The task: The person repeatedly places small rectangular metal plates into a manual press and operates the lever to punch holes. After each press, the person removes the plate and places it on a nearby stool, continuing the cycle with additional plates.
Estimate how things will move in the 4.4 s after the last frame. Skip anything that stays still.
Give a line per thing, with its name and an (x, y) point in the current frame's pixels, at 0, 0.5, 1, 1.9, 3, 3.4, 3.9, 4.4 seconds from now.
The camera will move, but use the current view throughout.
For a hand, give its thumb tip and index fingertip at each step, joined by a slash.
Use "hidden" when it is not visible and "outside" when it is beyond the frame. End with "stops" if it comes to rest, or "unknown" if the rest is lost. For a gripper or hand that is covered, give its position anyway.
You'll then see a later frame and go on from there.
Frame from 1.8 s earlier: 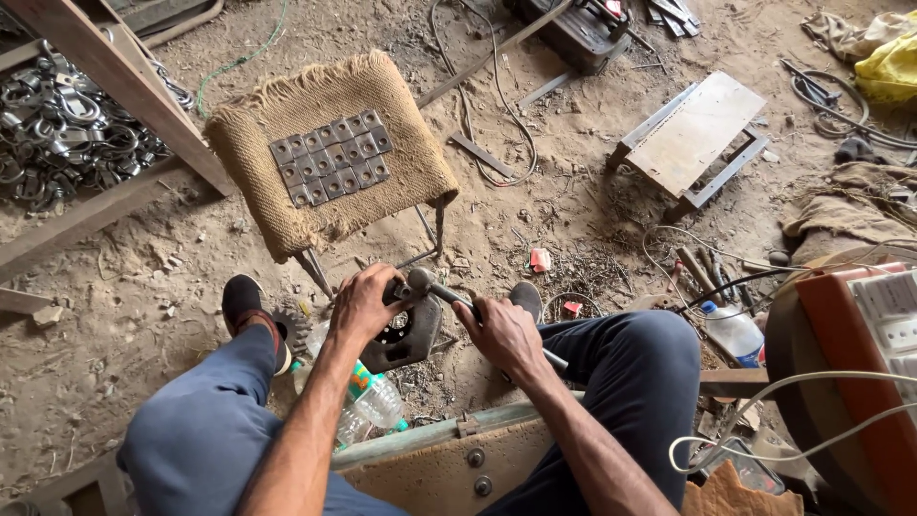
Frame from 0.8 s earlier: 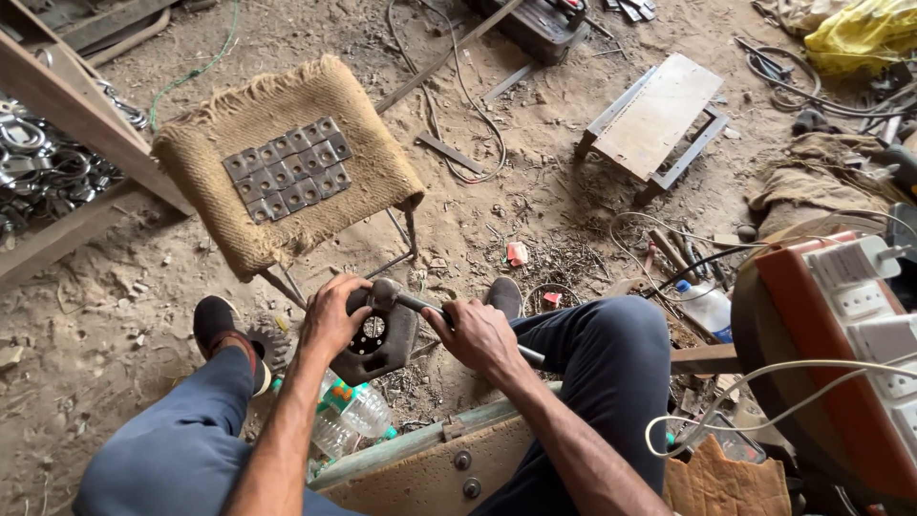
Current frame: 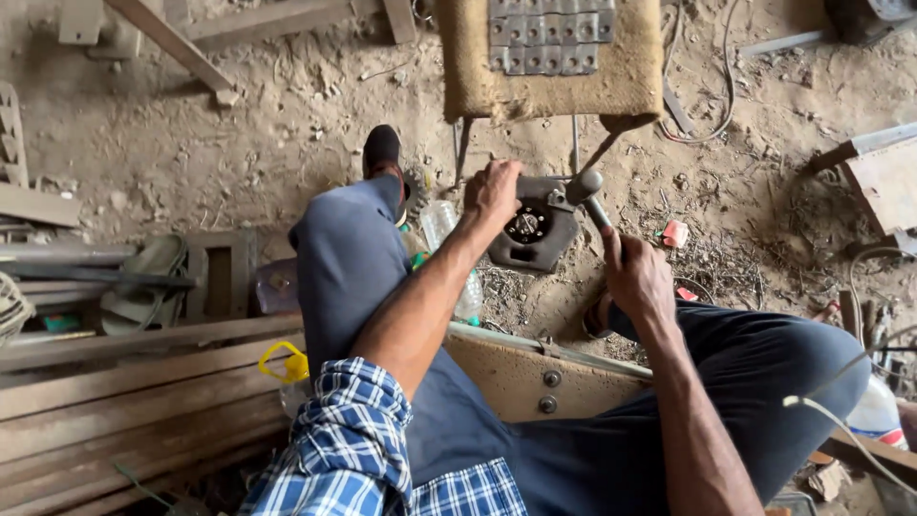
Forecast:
ball-peen hammer with dark metal handle: (600, 219) (585, 221) (627, 209) (567, 222) (586, 241) (588, 242) (578, 244) (580, 250)
small rectangular metal plate with a hole: (559, 198) (559, 198) (559, 198) hidden (529, 187) (531, 194) (525, 190) (515, 188)
left hand: (521, 183)/(524, 162) (522, 156)/(515, 150) (516, 175)/(524, 169) (523, 200)/(562, 178) (540, 163)/(541, 153) (532, 205)/(540, 163) (522, 207)/(525, 165) (518, 203)/(526, 170)
right hand: (609, 234)/(613, 267) (589, 236)/(599, 267) (626, 224)/(619, 248) (567, 233)/(576, 257) (599, 252)/(610, 289) (600, 255)/(612, 295) (593, 262)/(604, 292) (585, 258)/(604, 292)

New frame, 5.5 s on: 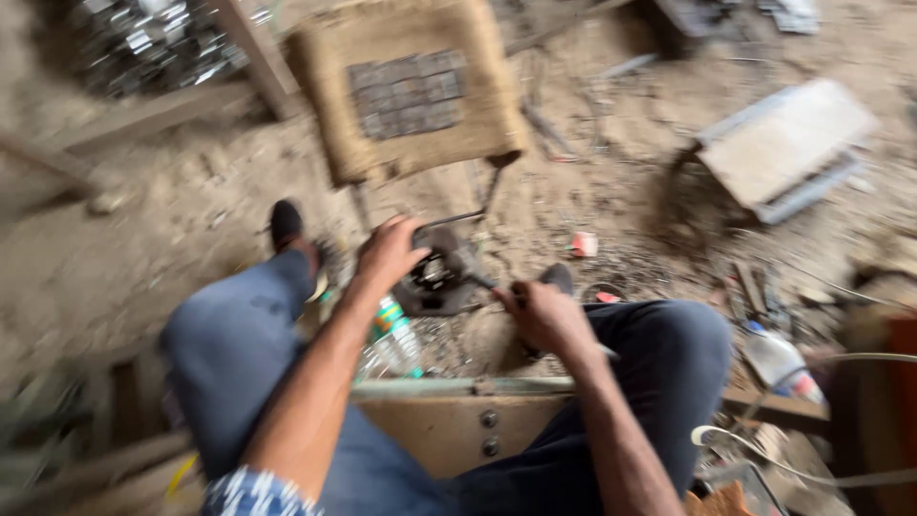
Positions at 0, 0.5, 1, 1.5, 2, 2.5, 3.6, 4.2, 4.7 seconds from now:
ball-peen hammer with dark metal handle: (483, 284) (477, 264) (459, 251) (466, 253) (476, 241) (462, 252) (465, 267) (481, 270) (481, 270)
small rectangular metal plate with a hole: hidden (427, 235) (424, 238) (427, 239) (434, 232) (430, 234) hidden (467, 164) (482, 105)
left hand: (427, 253)/(424, 220) (439, 237)/(432, 206) (435, 252)/(427, 219) (438, 250)/(431, 220) (441, 238)/(437, 212) (438, 238)/(434, 209) (411, 204)/(407, 198) (453, 147)/(453, 160) (446, 231)/(447, 230)
right hand: (496, 292)/(516, 303) (493, 276)/(513, 298) (468, 263)/(484, 275) (477, 264)/(490, 270) (492, 253)/(500, 268) (473, 264)/(489, 281) (483, 270)/(495, 288) (482, 153)/(470, 165) (489, 120)/(492, 107)

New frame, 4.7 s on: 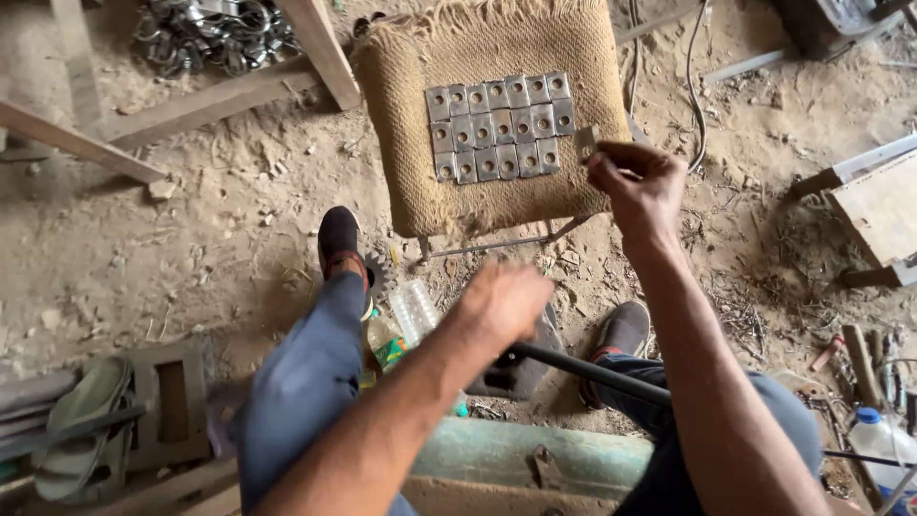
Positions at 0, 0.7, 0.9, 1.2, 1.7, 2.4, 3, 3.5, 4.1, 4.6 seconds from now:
small rectangular metal plate with a hole: (587, 140) (575, 148) (576, 149) (584, 153) (574, 154) (570, 151) stops
left hand: (524, 285)/(524, 283) (553, 304)/(540, 322) (544, 300)/(535, 307) (528, 318)/(524, 316) (514, 276)/(533, 302) (550, 283)/(545, 309) (541, 329)/(533, 338) (539, 336)/(530, 337) (555, 290)/(546, 302) (529, 305)/(527, 324)
right hand: (594, 161)/(600, 143) (587, 167)/(588, 151) (590, 168)/(590, 154) (589, 171)/(592, 151) (579, 174)/(587, 167) (571, 173)/(583, 162) (578, 171)/(586, 163) (577, 172)/(586, 164) (541, 200)/(541, 186) (524, 205)/(518, 186)

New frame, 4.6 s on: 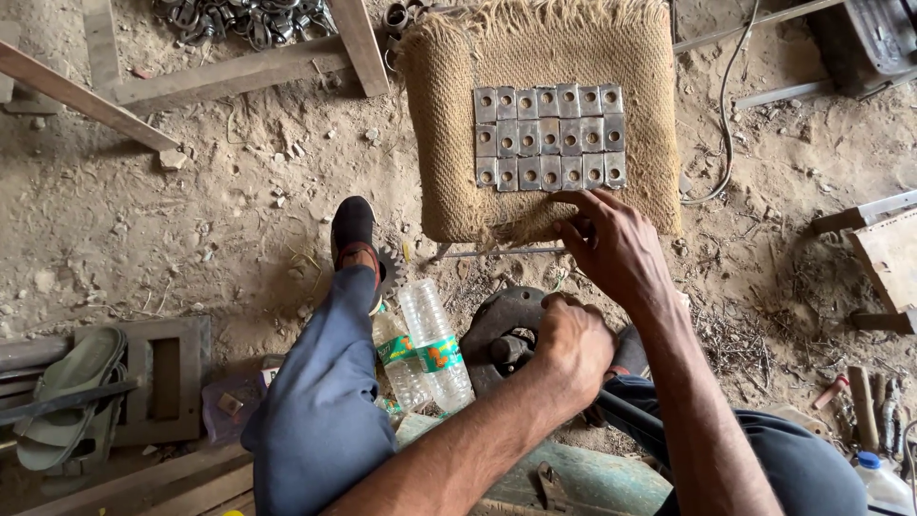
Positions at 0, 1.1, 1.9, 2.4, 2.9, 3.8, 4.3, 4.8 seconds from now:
left hand: (544, 319)/(542, 339) (591, 362)/(634, 302) (552, 360)/(568, 319) (542, 364)/(546, 328) (537, 370)/(530, 339) (536, 381)/(529, 344) (526, 377)/(525, 346) (532, 384)/(529, 344)
right hand: (560, 221)/(554, 200) (576, 108)/(560, 74) (578, 324)/(548, 286) (583, 331)/(554, 284) (584, 324)/(556, 292) (581, 325)/(558, 297) stops

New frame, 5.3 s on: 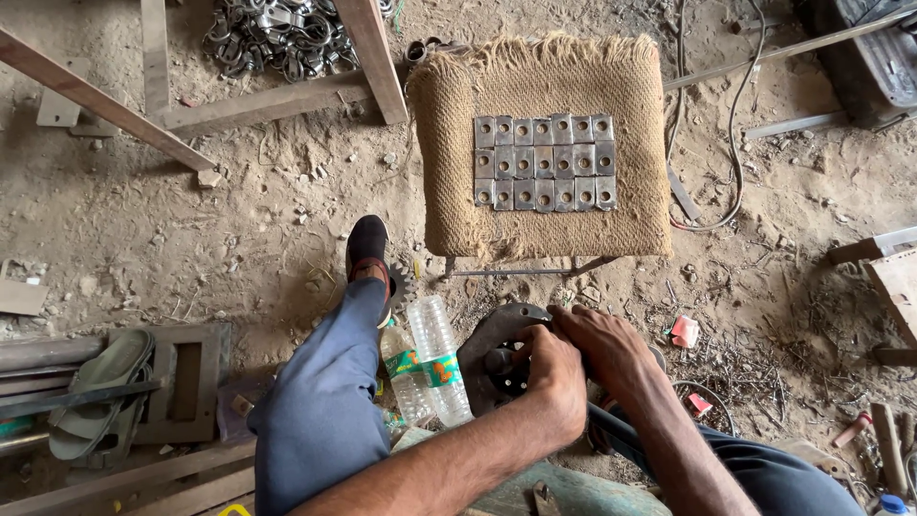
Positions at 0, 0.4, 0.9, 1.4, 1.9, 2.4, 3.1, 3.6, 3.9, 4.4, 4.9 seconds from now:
left hand: (530, 402)/(529, 361) (527, 401)/(529, 361) (528, 405)/(530, 363) (528, 411)/(530, 365) (532, 412)/(530, 368) (529, 402)/(529, 361) (526, 399)/(523, 367) (529, 386)/(518, 370) (520, 379)/(515, 371) (523, 395)/(513, 373) (525, 397)/(513, 374)
right hand: (580, 346)/(562, 321) (579, 346)/(561, 321) (582, 345)/(562, 320) (579, 350)/(562, 324) (580, 348)/(561, 323) (583, 345)/(562, 321) (577, 342)/(563, 322) (557, 343)/(555, 318) stops

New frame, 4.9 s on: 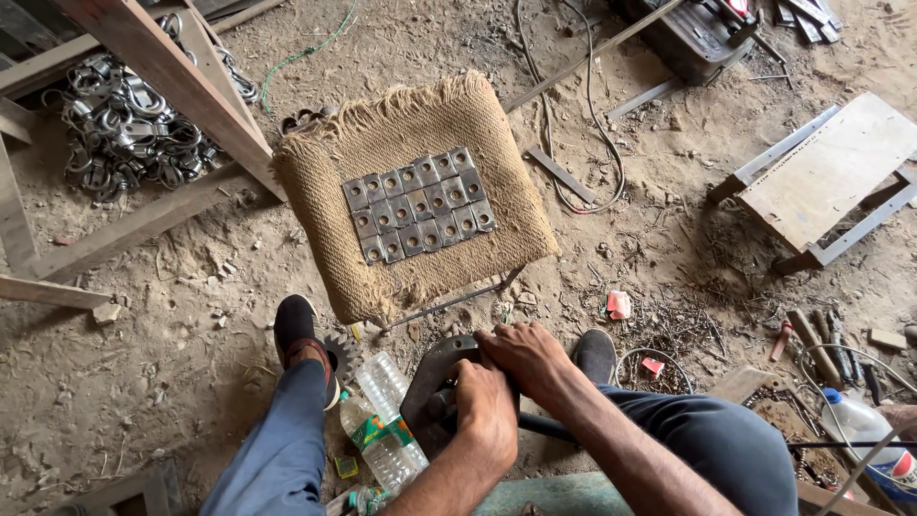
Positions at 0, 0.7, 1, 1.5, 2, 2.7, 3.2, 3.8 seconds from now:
left hand: (483, 424)/(466, 406) (478, 427)/(464, 408) (479, 429)/(468, 399) (472, 422)/(465, 403) (473, 406)/(465, 407) (481, 396)/(477, 387) (443, 370)/(439, 330) (453, 353)/(440, 328)
right hand: (499, 362)/(488, 338) (497, 368)/(483, 337) (497, 367)/(484, 339) (494, 368)/(486, 339) (492, 363)/(487, 343) (500, 332)/(478, 314) outside outside

